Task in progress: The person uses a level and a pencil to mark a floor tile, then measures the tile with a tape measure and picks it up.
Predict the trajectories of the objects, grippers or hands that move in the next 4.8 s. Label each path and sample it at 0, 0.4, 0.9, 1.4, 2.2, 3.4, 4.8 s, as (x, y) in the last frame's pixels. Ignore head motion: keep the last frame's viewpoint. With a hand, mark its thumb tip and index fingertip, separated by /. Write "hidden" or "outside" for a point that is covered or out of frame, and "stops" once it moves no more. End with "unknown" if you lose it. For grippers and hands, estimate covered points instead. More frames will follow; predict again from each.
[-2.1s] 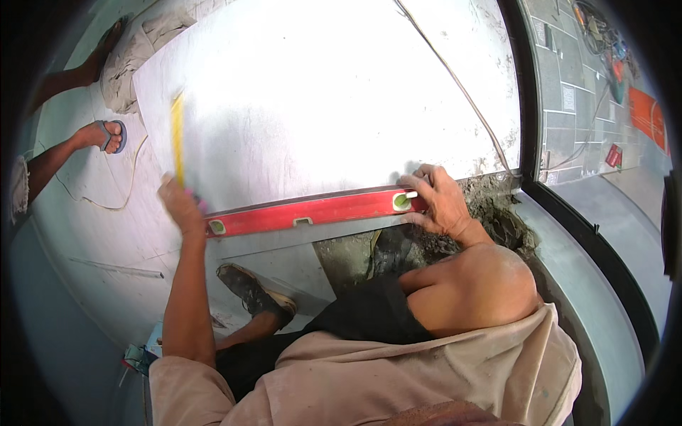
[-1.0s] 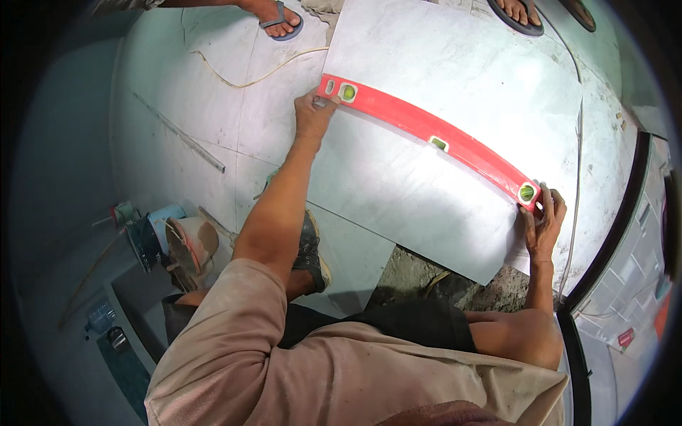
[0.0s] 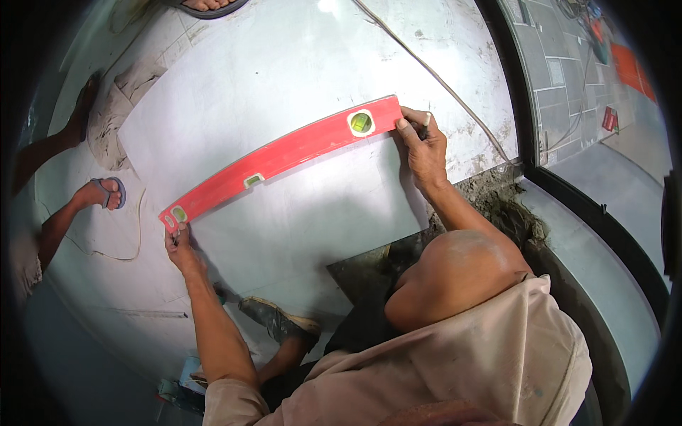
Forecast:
red spirit level: (261, 163) (257, 163) (258, 164) (260, 165) (270, 153) (275, 160) (276, 160)
black pencil with white end: (425, 126) (425, 120) (429, 123) (432, 126) (450, 117) (448, 127) (423, 63)
left hand: (181, 223)/(175, 219) (180, 224)/(174, 222) (183, 223)/(174, 220) (184, 223)/(175, 220) (195, 209)/(186, 214) (197, 213)/(177, 216) (236, 188)/(183, 208)
right hand: (399, 122)/(399, 112) (398, 117)/(396, 109) (400, 116)/(399, 110) (401, 120)/(400, 114) (422, 106)/(417, 101) (421, 119)/(418, 113) (421, 58)/(414, 56)

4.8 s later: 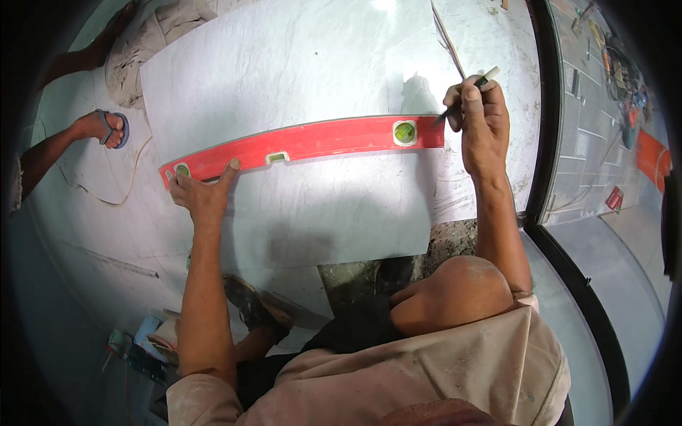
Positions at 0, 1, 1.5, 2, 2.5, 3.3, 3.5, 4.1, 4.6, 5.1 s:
red spirit level: (282, 144) (280, 145) (281, 144) (280, 143) (280, 142) (280, 141) (279, 139) (285, 142) (206, 355) outside
black pencil with white end: (467, 95) (425, 100) (455, 103) (432, 99) (425, 99) (423, 100) (463, 98) (493, 210) (298, 391) outside
right hand: (467, 90)/(460, 84) (416, 100)/(418, 96) (447, 100)/(449, 99) (428, 99)/(429, 92) (418, 98)/(420, 94) (418, 99)/(420, 93) (462, 89)/(454, 78) (489, 203)/(484, 194) (264, 405)/(290, 392) outside

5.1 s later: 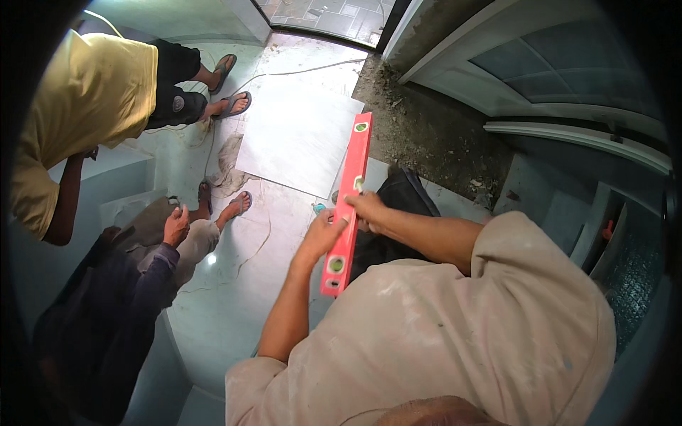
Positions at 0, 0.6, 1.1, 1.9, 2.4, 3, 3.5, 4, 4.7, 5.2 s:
red spirit level: (351, 192) (511, 211) (467, 225) (480, 255) (467, 258) (473, 258) (478, 249) (478, 241) stops
black pencil with white end: (360, 189) hidden hidden hidden (479, 258) (484, 258) hidden hidden hidden hidden
left hand: (344, 217)/(339, 215) (308, 291)/(310, 297) (261, 245)/(260, 245) (308, 248)/(308, 258) (300, 261)/(301, 258) (309, 258)/(310, 247) stops
right hand: (344, 201)/(347, 204) (512, 197)/(509, 199) (467, 221)/(467, 222) (478, 259)/(486, 256) (467, 263)/(475, 260) (473, 262)/(480, 261) (476, 255)/(485, 252) (477, 248)/(485, 245) (475, 252)/(484, 250) (478, 249)/(488, 245)

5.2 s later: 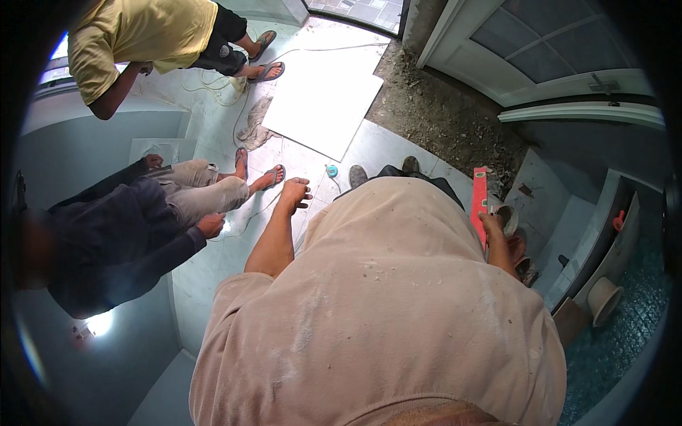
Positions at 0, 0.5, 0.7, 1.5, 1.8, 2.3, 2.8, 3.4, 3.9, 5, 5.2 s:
red spirit level: (480, 208) (478, 206) (477, 204) (469, 206) (458, 205) (453, 194) (407, 112) (329, 122) (330, 115) (337, 116) (336, 114)
black pencil with white end: hidden hidden hidden hidden hidden (461, 187) (417, 107) (338, 132) (341, 123) (348, 124) (347, 124)
left hand: (303, 189)/(308, 183) (307, 192)/(309, 185) (301, 195)/(304, 188) (290, 196)/(296, 193) (290, 201)/(295, 199) (293, 192)/(296, 191) (290, 171)/(294, 170) (295, 150)/(298, 151) (290, 143)/(292, 144) (277, 185)/(280, 185) (276, 189)/(279, 189)
right hand: (477, 214)/(489, 215) (477, 206)/(486, 207) (475, 204)/(482, 205) (466, 211)/(479, 212) (457, 215)/(471, 216) (454, 195)/(462, 199) (408, 105)/(417, 116) (329, 131)/(331, 133) (334, 123)/(342, 122) (340, 125)/(347, 124) (339, 124)/(347, 123)

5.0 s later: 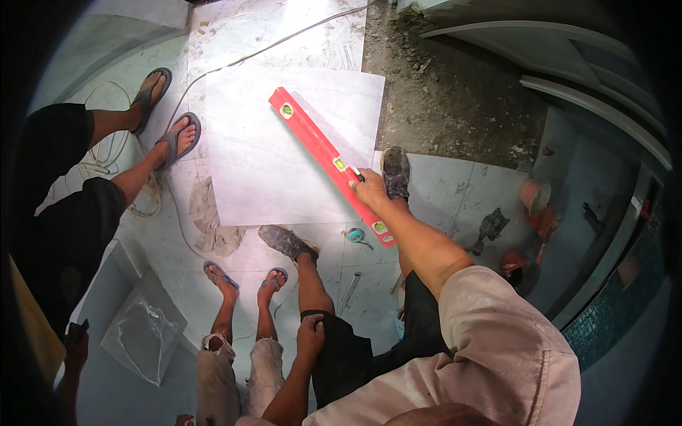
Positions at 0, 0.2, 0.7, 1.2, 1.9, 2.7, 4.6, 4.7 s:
red spirit level: (332, 164) (331, 163) (332, 167) (340, 168) (337, 178) (418, 185) (431, 199) (431, 199)
teal tape measure with yellow blade: (356, 234) (356, 234) (356, 234) hidden hidden (360, 235) (412, 185) (412, 186)
black pencil with white end: (357, 174) (357, 173) (356, 177) (364, 180) (360, 191) (428, 197) (422, 95) (423, 95)
left hand: (320, 323)/(320, 317) (324, 330)/(324, 325) (326, 327)/(325, 324) (328, 327)/(325, 324) (323, 326)/(318, 324) (365, 245)/(346, 244) (407, 177)/(411, 184) (407, 177)/(411, 184)
right hand: (348, 183)/(354, 171) (346, 182)/(353, 170) (346, 185)/(353, 173) (350, 186)/(351, 179) (344, 196)/(346, 189) (415, 199)/(416, 196) (411, 98)/(412, 100) (412, 98)/(412, 100)

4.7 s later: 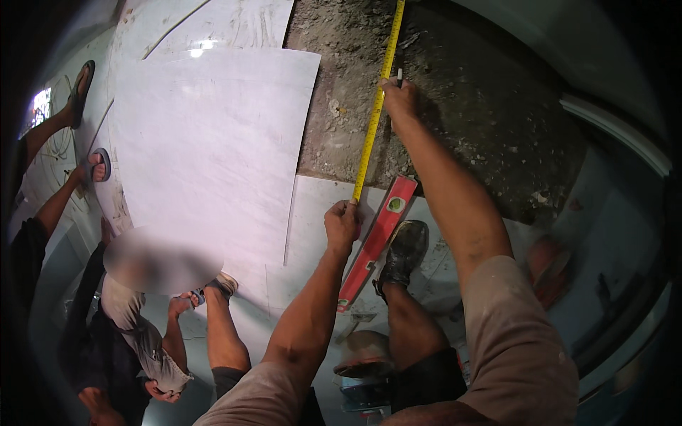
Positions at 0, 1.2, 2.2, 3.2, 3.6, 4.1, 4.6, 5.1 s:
teal tape measure with yellow blade: (352, 216) (366, 186) (257, 280) (216, 267) (217, 244) (215, 243) (209, 250) (206, 255)
black pencil with white end: (400, 78) hidden (255, 162) (191, 167) (180, 142) (177, 145) (185, 159) (176, 69)
left hand: (354, 199)/(359, 210) (360, 185)/(360, 198) (242, 261)/(248, 262) (201, 252)/(207, 250) (194, 236)/(199, 233) (189, 234)/(193, 230) (189, 238)/(195, 237) (190, 239)/(194, 235)
right hand: (381, 80)/(382, 83) (392, 70)/(393, 72) (235, 169)/(241, 170) (184, 177)/(190, 180) (176, 156)/(182, 156) (173, 159)/(180, 155) (170, 138)/(182, 151) (165, 75)/(172, 67)

